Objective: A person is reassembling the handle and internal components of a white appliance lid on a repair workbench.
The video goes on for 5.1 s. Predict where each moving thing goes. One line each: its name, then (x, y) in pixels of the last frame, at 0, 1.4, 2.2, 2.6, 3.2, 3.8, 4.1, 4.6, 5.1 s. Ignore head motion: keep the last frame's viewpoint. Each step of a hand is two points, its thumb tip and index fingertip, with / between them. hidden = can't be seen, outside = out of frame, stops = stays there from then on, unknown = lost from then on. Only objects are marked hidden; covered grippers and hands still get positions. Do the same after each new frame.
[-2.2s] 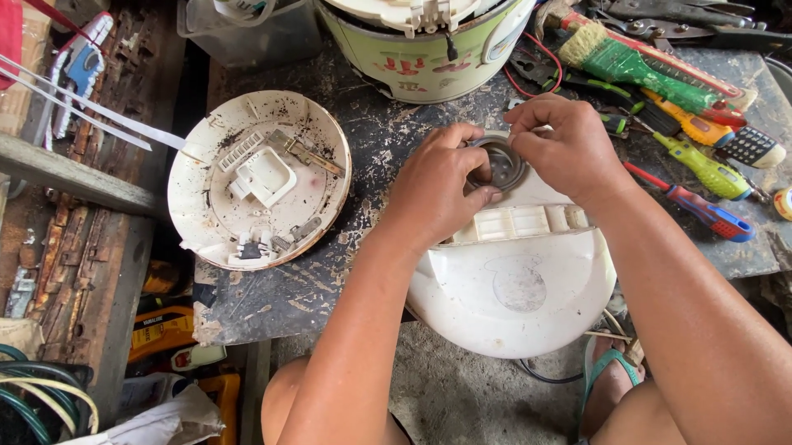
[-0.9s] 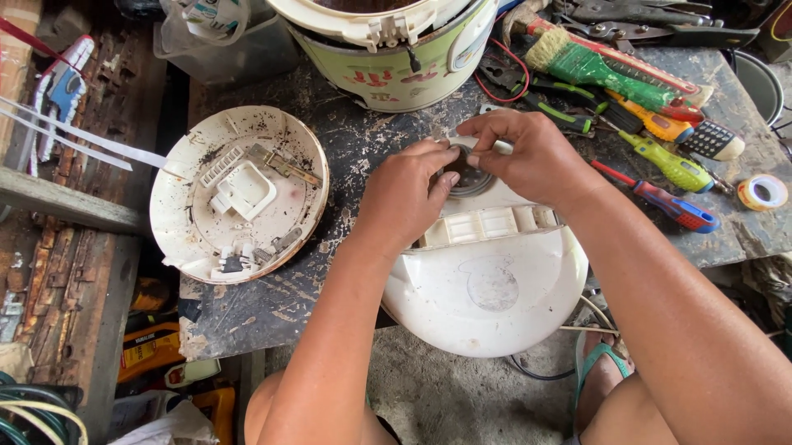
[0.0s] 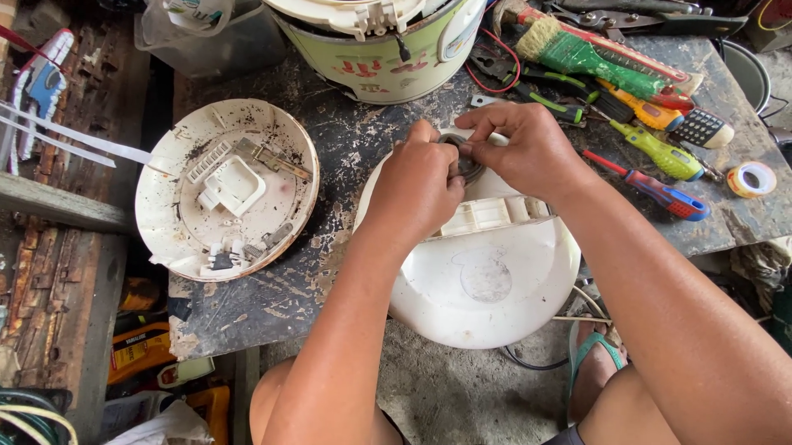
white round appliance lid with handle: (470, 237) (463, 240) (534, 172) (471, 243) (469, 246) (448, 247) (461, 239) stops
gray rubber vent gasket ring: (460, 158) (452, 163) (463, 162) (468, 161) (478, 159) (494, 182) (507, 189) stops
left hand: (452, 184)/(453, 183) (375, 130)/(375, 124) (404, 194)/(410, 175) (323, 173)/(344, 164) (333, 200)/(345, 202) (334, 194)/(330, 177) (357, 193)/(349, 172) (374, 212)/(353, 180) (368, 233)/(351, 194)
right hand: (466, 150)/(474, 149) (462, 236)/(448, 203) (557, 153)/(557, 106) (456, 234)/(449, 203) (477, 233)/(467, 195) (427, 248)/(430, 185) (429, 241)/(435, 192) (445, 237)/(446, 195) (510, 216)/(514, 180)

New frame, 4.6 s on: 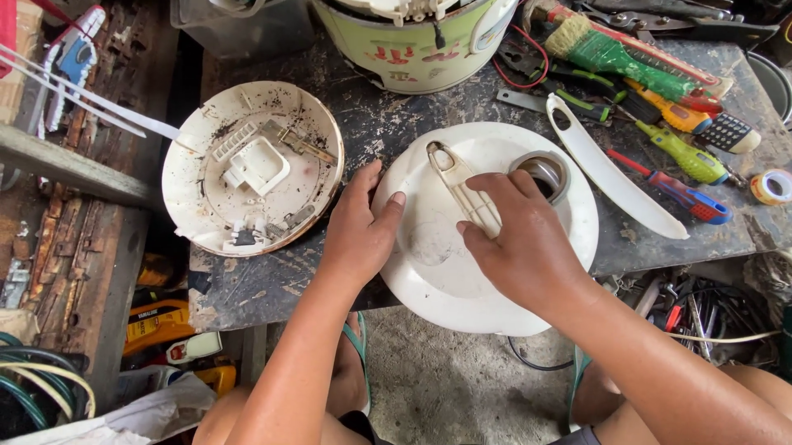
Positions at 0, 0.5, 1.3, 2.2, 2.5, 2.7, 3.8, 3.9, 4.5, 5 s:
white round appliance lid with handle: (485, 226) (478, 226) (478, 226) (473, 228) (468, 225) (473, 221) (476, 209) (477, 207) (476, 208) (473, 218)
gray rubber vent gasket ring: (540, 178) (534, 181) (533, 181) (530, 184) (528, 182) (532, 176) (536, 162) (535, 158) (533, 160) (530, 171)
left hand: (399, 197)/(378, 166) (391, 217)/(375, 180) (404, 285)/(376, 226) (401, 276)/(374, 235) (386, 255)/(377, 241) (382, 247)/(374, 230) (376, 228)/(382, 212) (373, 226)/(380, 210) (372, 230)/(368, 211) (375, 246)/(368, 218)
right hand: (468, 225)/(472, 184) (535, 207)/(541, 172) (581, 224)/(589, 209) (568, 242)/(572, 212) (606, 249)/(587, 243) (548, 310)/(544, 306) (557, 280)/(535, 279) (532, 273)/(538, 278) (492, 265)/(518, 268) (516, 317)/(542, 305)

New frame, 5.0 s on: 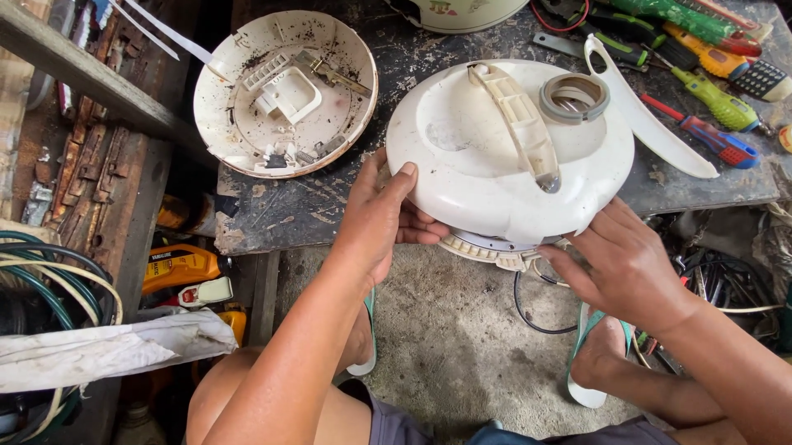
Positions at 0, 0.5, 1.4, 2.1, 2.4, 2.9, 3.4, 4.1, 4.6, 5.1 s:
white round appliance lid with handle: (510, 148) (504, 158) (503, 162) (505, 162) (503, 164) (504, 165) (494, 179) (504, 200) (506, 200) (512, 216)
gray rubber vent gasket ring: (574, 98) (570, 114) (571, 129) (571, 124) (569, 126) (569, 127) (563, 161) hidden hidden (560, 273)
left hand: (412, 169)/(401, 150) (415, 190)/(398, 161) (443, 217)/(407, 177) (435, 216)/(402, 172) (439, 217)/(409, 179) (450, 234)/(399, 180) (477, 278)/(468, 254) (436, 273)/(440, 245) (455, 282)/(455, 254) (406, 266)/(433, 245)
right hand: (543, 252)/(569, 242) (625, 185)/(625, 142) (568, 225)/(588, 164) (567, 227)/(575, 185) (565, 230)/(571, 192) (537, 273)/(548, 201) (489, 295)/(519, 226) (522, 225)/(498, 202) (509, 239)/(476, 211) (493, 248)/(467, 211)

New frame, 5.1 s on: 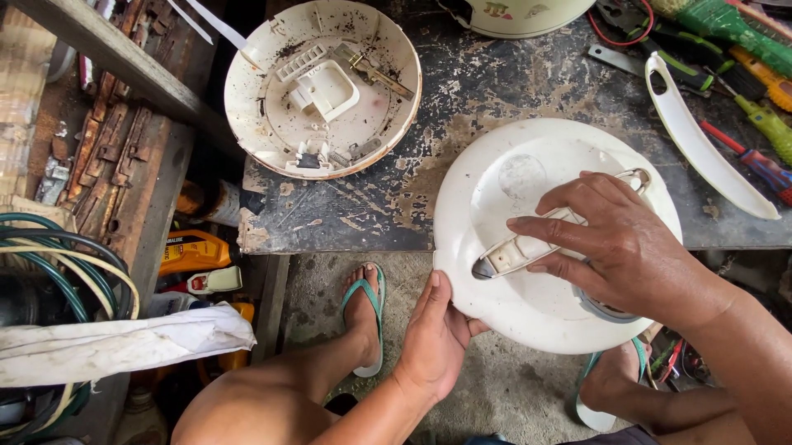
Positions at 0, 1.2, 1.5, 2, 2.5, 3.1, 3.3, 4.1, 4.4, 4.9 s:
small white plastic latch button: hidden (661, 212) (659, 212) (655, 213) (651, 214) stops
left hand: (437, 276)/(463, 255) (467, 281)/(466, 257) (469, 281)/(466, 258) (466, 278)/(464, 255) (449, 278)/(457, 255) (454, 280)/(460, 256) (454, 279)/(460, 255) (454, 277)/(453, 256) (459, 284)/(429, 258) (481, 290)/(455, 265)
right hand: (535, 268)/(511, 227) (540, 271)/(523, 220) (560, 212)/(584, 232) (605, 178)/(583, 181) (622, 243)/(608, 181) (625, 250)/(624, 192) (639, 245)/(647, 200) (642, 218)/(655, 222) (625, 248)/(629, 197) (567, 262)/(553, 213)

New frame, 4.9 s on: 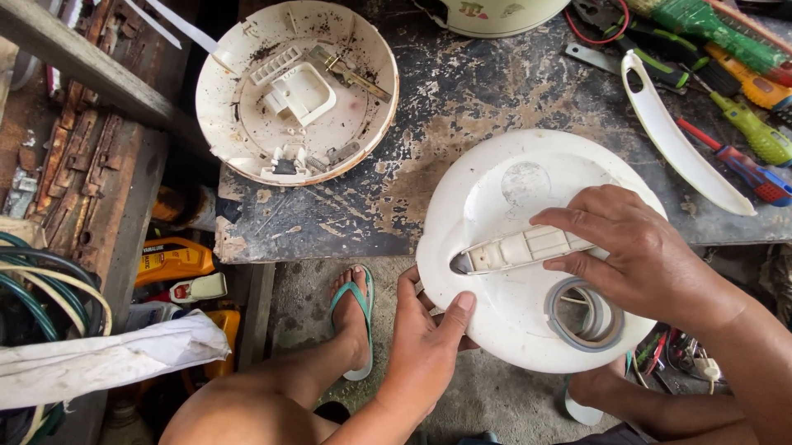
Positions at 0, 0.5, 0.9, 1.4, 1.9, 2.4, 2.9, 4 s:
small white plastic latch button: (630, 220) (630, 218) (628, 219) (628, 218) (632, 218) (692, 202) (654, 214) (626, 222)
right hand: (551, 266)/(536, 217) (622, 219)/(616, 188) (626, 221)/(631, 209) (658, 221)/(624, 206) (650, 224)/(633, 221) (713, 210)/(713, 182) (675, 222)/(657, 210) (632, 236)/(625, 216)

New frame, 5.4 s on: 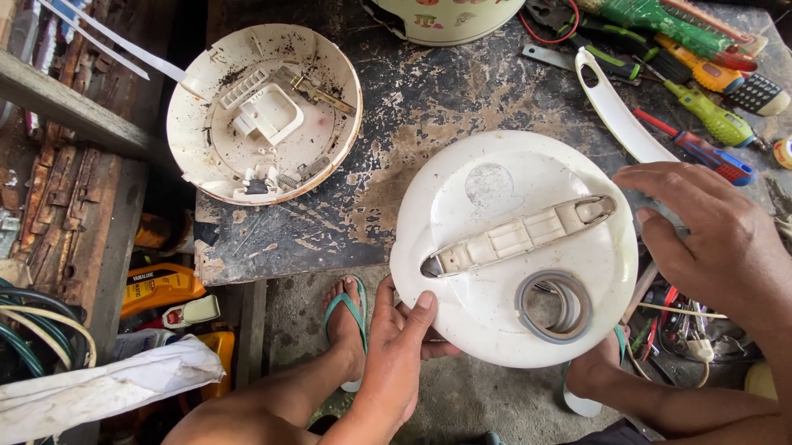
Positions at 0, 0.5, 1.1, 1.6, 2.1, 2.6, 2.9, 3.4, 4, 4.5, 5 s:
white round appliance lid with handle: (515, 247) (510, 247) (492, 232) (483, 224) (479, 216) (472, 201) (465, 192) (466, 184) (462, 189) (473, 208) (485, 210)
gray rubber vent gasket ring: (553, 305) (551, 305) (538, 286) (516, 270) (517, 245) (497, 234) (502, 218) (502, 196) (479, 228) (481, 258) (498, 259)
small white plastic latch button: (592, 210) hidden hidden (578, 202) (574, 196) hidden hidden hidden hidden (563, 203) (573, 200)
left hand: (427, 295)/(417, 275) (419, 292)/(410, 271) (402, 302)/(395, 239) (411, 265)/(394, 216) (413, 253)/(394, 203) (401, 230)/(395, 187) (378, 217)/(401, 170) (373, 208)/(413, 159) (362, 237)/(401, 192) (388, 269)/(386, 257) (395, 269)/(404, 266)
right hand: (646, 212)/(623, 176) (541, 261)/(523, 210) (530, 220)/(522, 177) (511, 324)/(509, 287) (520, 284)/(517, 252) (512, 278)/(494, 245) (523, 257)/(497, 212) (530, 217)/(519, 197) (487, 266)/(482, 248) (459, 327)/(473, 276) (478, 325)/(494, 282)

